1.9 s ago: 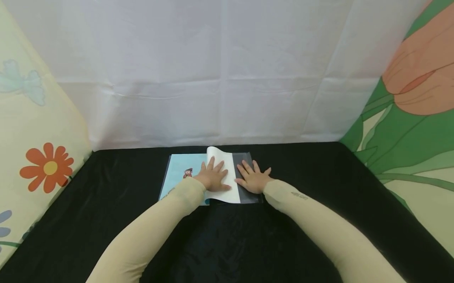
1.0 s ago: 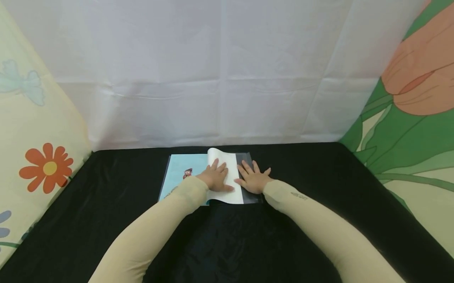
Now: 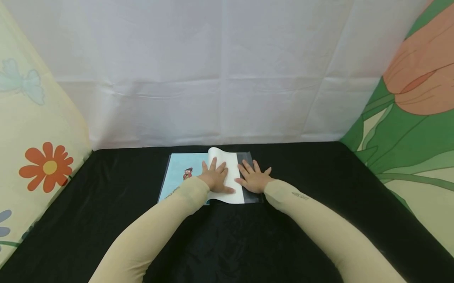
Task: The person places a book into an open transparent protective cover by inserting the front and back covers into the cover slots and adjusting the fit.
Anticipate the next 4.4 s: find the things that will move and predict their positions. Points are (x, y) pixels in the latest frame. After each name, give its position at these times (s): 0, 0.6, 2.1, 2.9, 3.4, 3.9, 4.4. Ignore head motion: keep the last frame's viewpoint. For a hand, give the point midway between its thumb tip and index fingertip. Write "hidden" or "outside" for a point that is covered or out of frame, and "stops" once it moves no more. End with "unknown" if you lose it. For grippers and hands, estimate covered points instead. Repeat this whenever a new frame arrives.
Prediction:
transparent book cover: (218, 178) (218, 178) (218, 178) (216, 177) (217, 172) (216, 170) (212, 168)
right hand: (247, 172) (249, 171) (253, 172) (251, 166) (256, 150) (251, 146) (246, 146)

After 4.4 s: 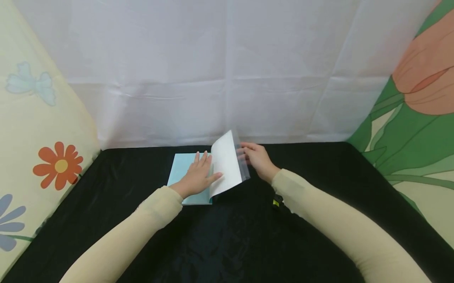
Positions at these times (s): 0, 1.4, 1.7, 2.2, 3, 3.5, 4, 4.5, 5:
blue illustrated book: (208, 171) (196, 177) (193, 176) (192, 174) stops
transparent book cover: (217, 168) (203, 171) (200, 172) (194, 173) (190, 176) stops
left hand: (225, 164) (209, 143) (205, 138) (209, 141) (198, 164) (201, 176) (213, 188) (223, 182) (223, 181)
right hand: (251, 146) (219, 171) (214, 177) (210, 186) (230, 177) (237, 175) (237, 175) (239, 175) (243, 174)

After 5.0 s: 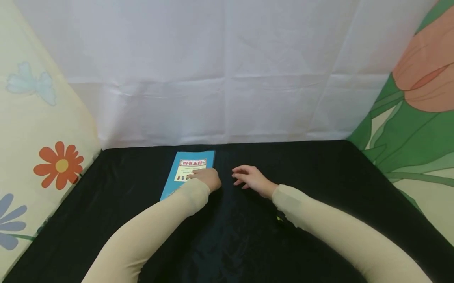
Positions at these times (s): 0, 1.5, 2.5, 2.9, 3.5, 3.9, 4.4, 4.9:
blue illustrated book: (189, 175) (202, 162) (213, 152) (216, 152) (223, 154) (226, 155) (228, 157) (228, 161)
transparent book cover: (189, 175) (202, 162) (213, 152) (216, 152) (223, 154) (226, 155) (228, 157) (228, 161)
left hand: (223, 179) (207, 146) (207, 139) (206, 141) (207, 153) (209, 156) (210, 159) (212, 163)
right hand: (243, 172) (233, 169) (238, 162) (242, 159) (256, 153) (259, 152) (260, 153) (260, 159)

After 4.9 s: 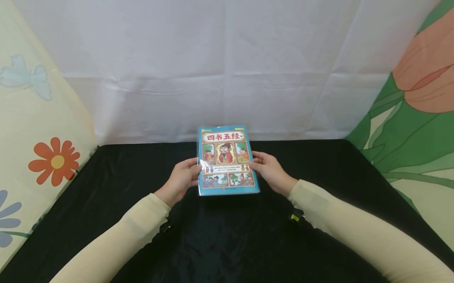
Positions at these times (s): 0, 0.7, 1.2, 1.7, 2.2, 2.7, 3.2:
blue illustrated book: (227, 160) (227, 166) (227, 169) (226, 173) (227, 176) (226, 178) (229, 179)
transparent book cover: (227, 160) (227, 166) (227, 169) (226, 173) (227, 176) (226, 178) (229, 179)
left hand: (210, 161) (211, 168) (212, 172) (211, 175) (211, 177) stops
right hand: (259, 157) (258, 163) (258, 167) (258, 171) (257, 174) (256, 177) (255, 181)

